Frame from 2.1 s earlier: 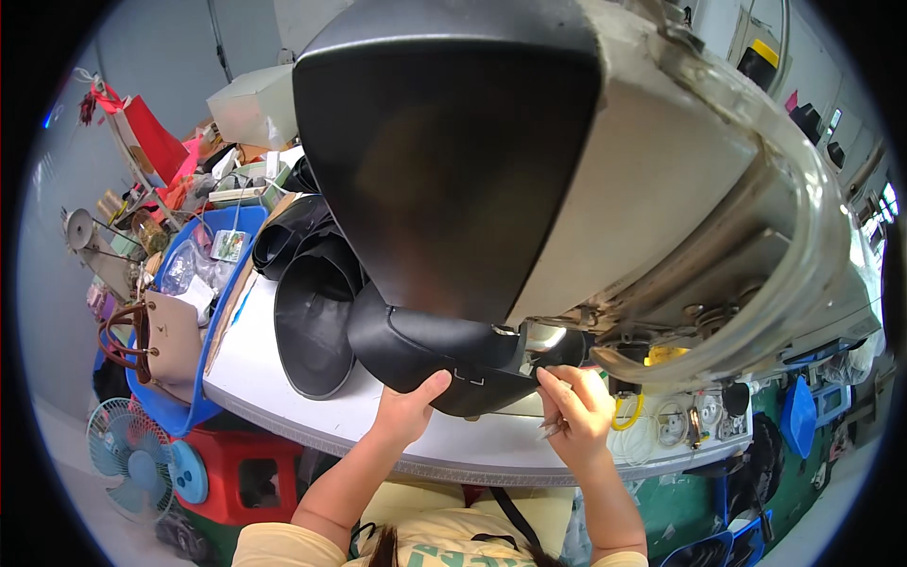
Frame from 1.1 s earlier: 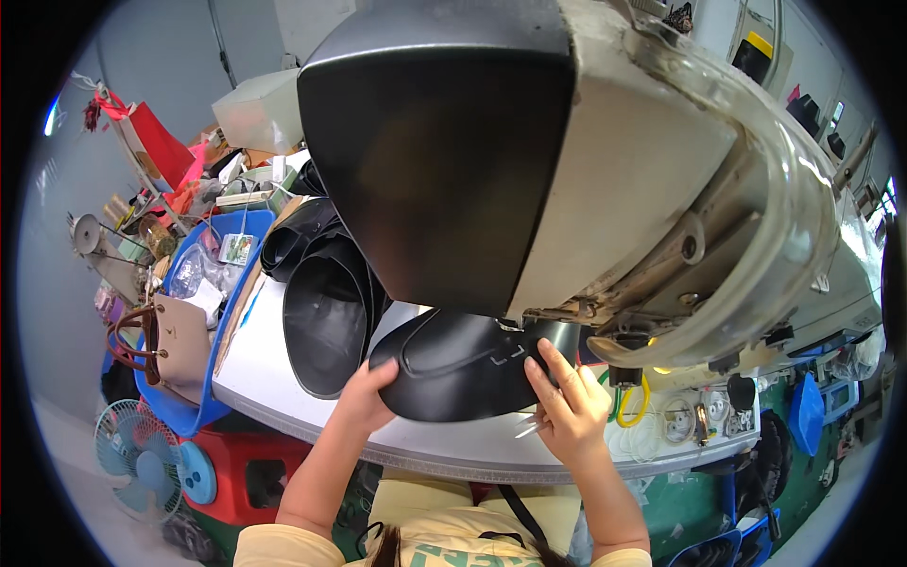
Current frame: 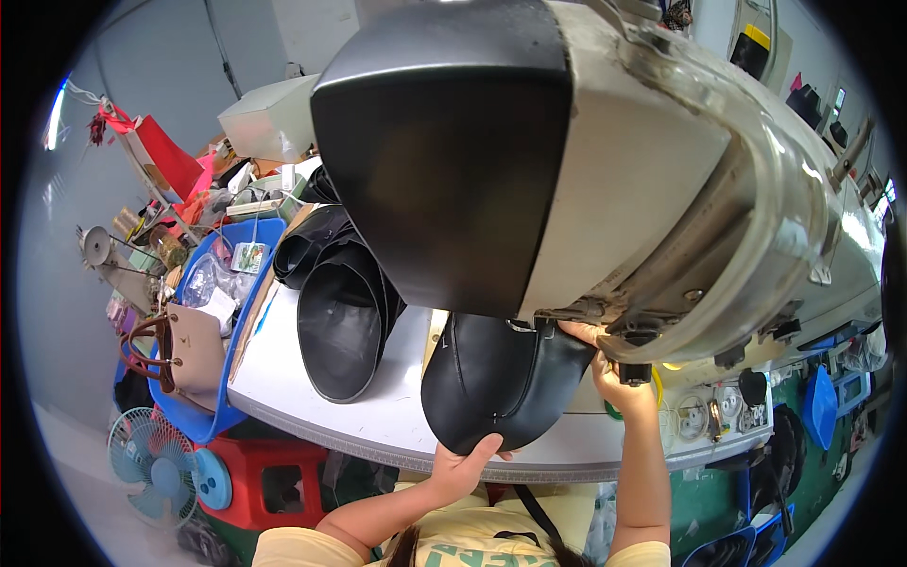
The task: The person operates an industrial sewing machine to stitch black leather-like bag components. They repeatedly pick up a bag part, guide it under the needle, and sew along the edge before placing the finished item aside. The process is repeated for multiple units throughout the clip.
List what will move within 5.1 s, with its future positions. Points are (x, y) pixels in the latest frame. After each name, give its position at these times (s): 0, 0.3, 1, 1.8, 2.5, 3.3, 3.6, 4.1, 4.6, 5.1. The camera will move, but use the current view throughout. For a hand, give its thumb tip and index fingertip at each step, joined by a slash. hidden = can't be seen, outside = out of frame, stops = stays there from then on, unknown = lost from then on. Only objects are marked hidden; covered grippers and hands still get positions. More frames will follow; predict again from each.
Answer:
black leather bag shell: (499, 376) (515, 380) (429, 337) (317, 363) (324, 386) (309, 329) stops
black leather bag shell: (305, 241) (305, 241) (305, 241) (305, 241) (305, 241) (303, 239) (299, 235) (206, 285) (354, 462) (372, 482)
yellow-handled thread snips: (602, 369) (573, 375) (489, 388) (457, 413) (340, 369) (448, 407) (447, 404) (472, 411) stops
left hand: (495, 438)/(506, 426) (514, 502)/(515, 473) (383, 332)/(389, 327) (280, 387)/(286, 378) (300, 411)/(306, 401) (285, 292)/(285, 275) (285, 296)/(286, 288) (193, 380)/(188, 383) (314, 416)/(304, 427) (354, 398)/(356, 413)
right hand: (597, 361)/(571, 342) (589, 360)/(573, 342) (469, 394)/(479, 367) (433, 412)/(440, 403) (335, 372)/(344, 365) (439, 417)/(447, 407) (449, 414)/(453, 399) (466, 391)/(468, 366) (424, 512)/(378, 463) (444, 498)/(447, 472)

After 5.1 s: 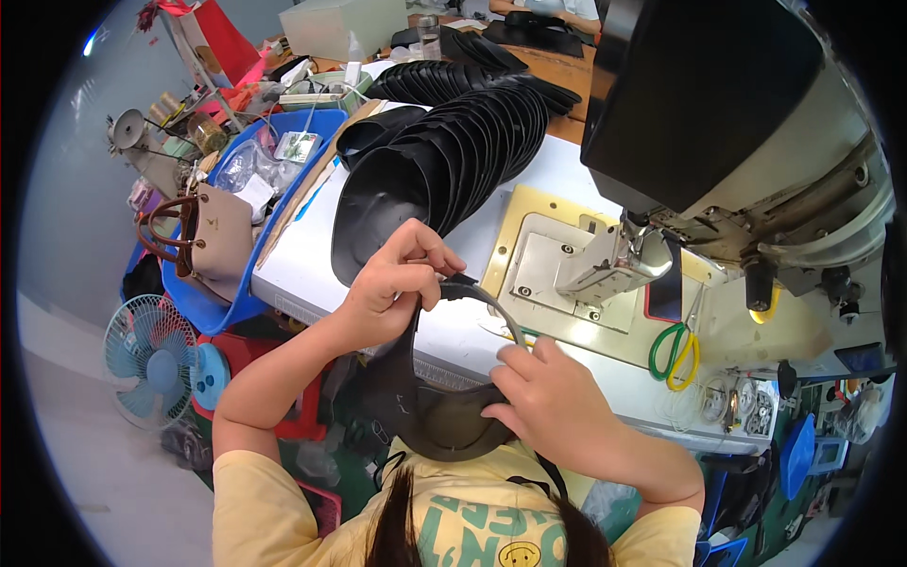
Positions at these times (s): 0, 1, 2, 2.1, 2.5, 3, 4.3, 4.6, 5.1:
black leather bag shell: (432, 390) (517, 441) (458, 292) (499, 296) (550, 311) (541, 321) (626, 305) stops
yellow-handled thread snips: (516, 336) (516, 336) hidden hidden hidden (595, 383) (679, 308) (676, 304) (670, 311)
left hand: (420, 291)/(424, 307) (484, 432)/(457, 423) (395, 290)/(402, 286) (413, 304)/(422, 290) (471, 321)/(485, 322) (466, 340)/(471, 344) (569, 287)/(603, 271) (584, 268)/(614, 259) (576, 262)/(609, 256)
right hand: (495, 422)/(507, 392) (532, 429)/(536, 432) (530, 361)/(528, 337) (530, 357)/(528, 334) (536, 370)/(547, 342) (593, 393)/(588, 379) (656, 300)/(653, 287) (654, 290)/(658, 294) (649, 290)/(652, 291)

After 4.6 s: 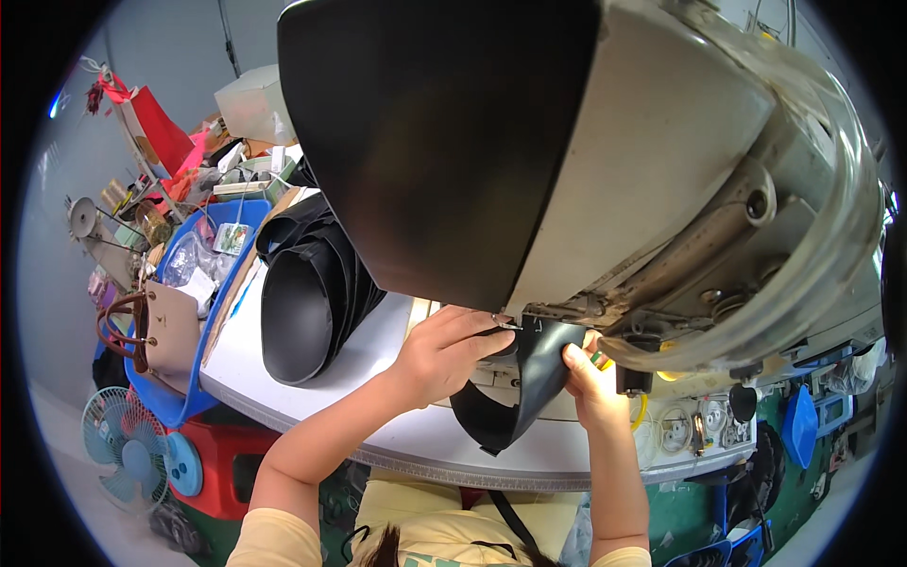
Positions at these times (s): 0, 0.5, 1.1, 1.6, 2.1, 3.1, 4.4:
black leather bag shell: (533, 371) (532, 370) (523, 368) (519, 367) (511, 363) (453, 350) (445, 349)
yellow-handled thread snips: (598, 357) (597, 361) (505, 421) (518, 408) (535, 394) (549, 392) (537, 441)
left hand: (481, 347)/(505, 335) (475, 340)/(503, 330) (482, 339)/(498, 331) (485, 337)/(495, 326) (487, 335)/(497, 324) (415, 350)/(441, 328) (430, 381)/(432, 354)
right hand: (569, 349)/(577, 351) (570, 346)/(576, 345) (514, 396)/(528, 361) (526, 388)/(530, 351) (550, 378)/(534, 335) (573, 375)/(552, 342) (539, 425)/(525, 392)

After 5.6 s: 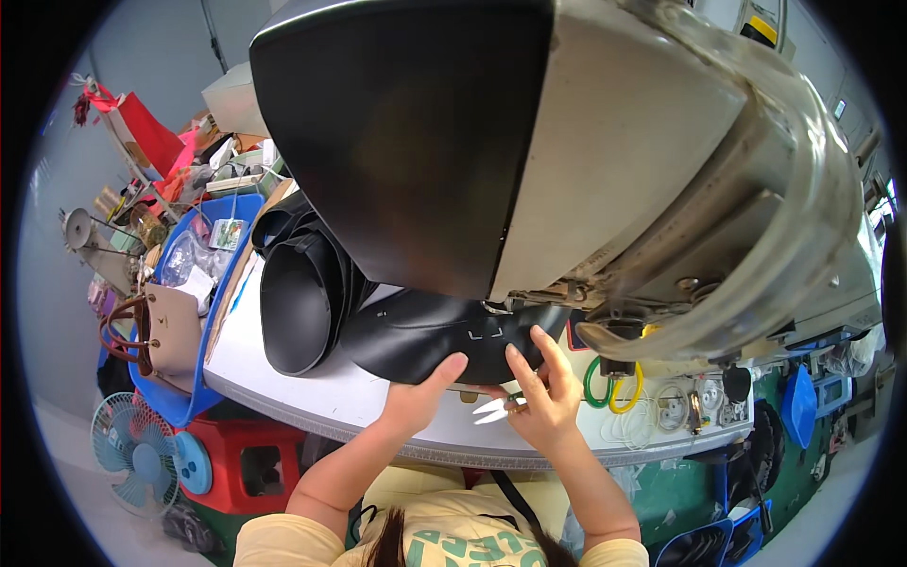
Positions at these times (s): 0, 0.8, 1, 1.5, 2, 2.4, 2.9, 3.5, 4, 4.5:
black leather bag shell: (442, 337) (457, 366) (464, 367) (470, 370) (495, 360) (489, 306) (397, 347) (367, 320) (296, 313) (296, 322)
black leather bag shell: (281, 225) (281, 225) (281, 225) (281, 225) (281, 225) (281, 225) (281, 225) (281, 225) (281, 225) (261, 213)
yellow-handled thread snips: (500, 408) (541, 397) (546, 391) (577, 367) (577, 350) (579, 390) (433, 328) (424, 341) (430, 386) (440, 391)
left hand: (456, 359)/(451, 330) (430, 422)/(445, 396) (447, 426)/(461, 412) (480, 427)/(490, 420) (518, 508)/(525, 478) (450, 328)/(463, 291) (359, 347)/(373, 366) (319, 339)/(327, 331) (254, 332)/(263, 332) (260, 248)/(256, 241)
right hand: (506, 385)/(508, 354) (558, 378)/(527, 341) (564, 374)/(531, 335) (576, 354)/(544, 319) (578, 345)/(551, 310) (554, 359)/(558, 336) (433, 336)/(440, 326) (415, 342)/(428, 338) (424, 394)/(435, 382) (425, 394)/(443, 389)

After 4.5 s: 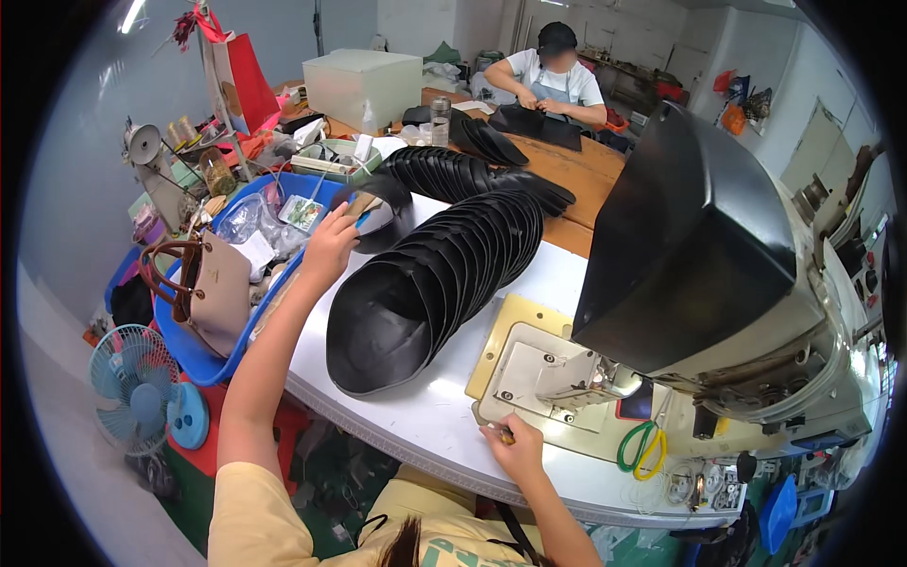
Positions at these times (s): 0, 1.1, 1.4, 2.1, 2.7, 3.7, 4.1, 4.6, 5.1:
black leather bag shell: (374, 213) (523, 398) (521, 405) (595, 416) (594, 417) (596, 415) (595, 411) (585, 392) (560, 389)
yellow-handled thread snips: (497, 428) (580, 428) (579, 432) hidden hidden (594, 453) (606, 444) (618, 426) (554, 474)
left hand: (355, 243)/(355, 236) (469, 426)/(492, 406) (453, 402)/(465, 395) (564, 388)/(589, 374) (559, 390)/(580, 376) (568, 388)/(585, 373) (573, 382)/(588, 373) (576, 388)/(590, 377) (505, 356)/(525, 349)
right hand: (482, 428)/(500, 427) (544, 424)/(544, 397) (536, 430)/(542, 410) (628, 390)/(634, 396) (632, 390)/(634, 397) (592, 427)/(609, 398) (601, 420)/(614, 393) (626, 419)/(616, 383) (574, 453)/(578, 429)

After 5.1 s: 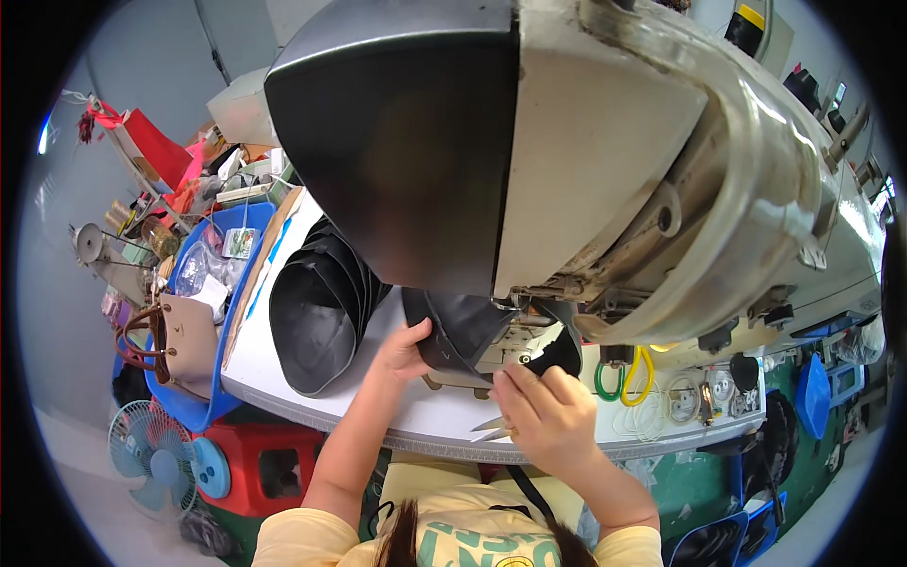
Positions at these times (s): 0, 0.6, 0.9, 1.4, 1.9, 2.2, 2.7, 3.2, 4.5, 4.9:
black leather bag shell: (479, 333) (459, 330) (453, 331) (446, 332) (448, 325) (456, 325) (463, 338) (466, 357) (490, 356) (508, 337)
yellow-handled thread snips: (495, 428) (510, 421) (529, 418) (548, 405) (534, 410) (502, 402) (525, 399) (551, 391) hidden (590, 349)
left hand: (428, 314)/(452, 300) (426, 343)/(432, 315) (428, 359)/(432, 332) (436, 359)/(437, 332) (450, 342)/(449, 312) (454, 338)/(454, 310) (385, 307)/(433, 304) (424, 398)/(436, 363) (492, 414)/(509, 417) (528, 399)/(530, 348)
right hand: (515, 399)/(506, 373) (528, 406)/(513, 379) (530, 407)/(524, 378) (552, 381)/(539, 358) (523, 374)/(532, 350) (527, 377)/(506, 343) (538, 375)/(522, 332) (562, 371)/(533, 335) (583, 329)/(559, 307) (587, 333)/(579, 310)

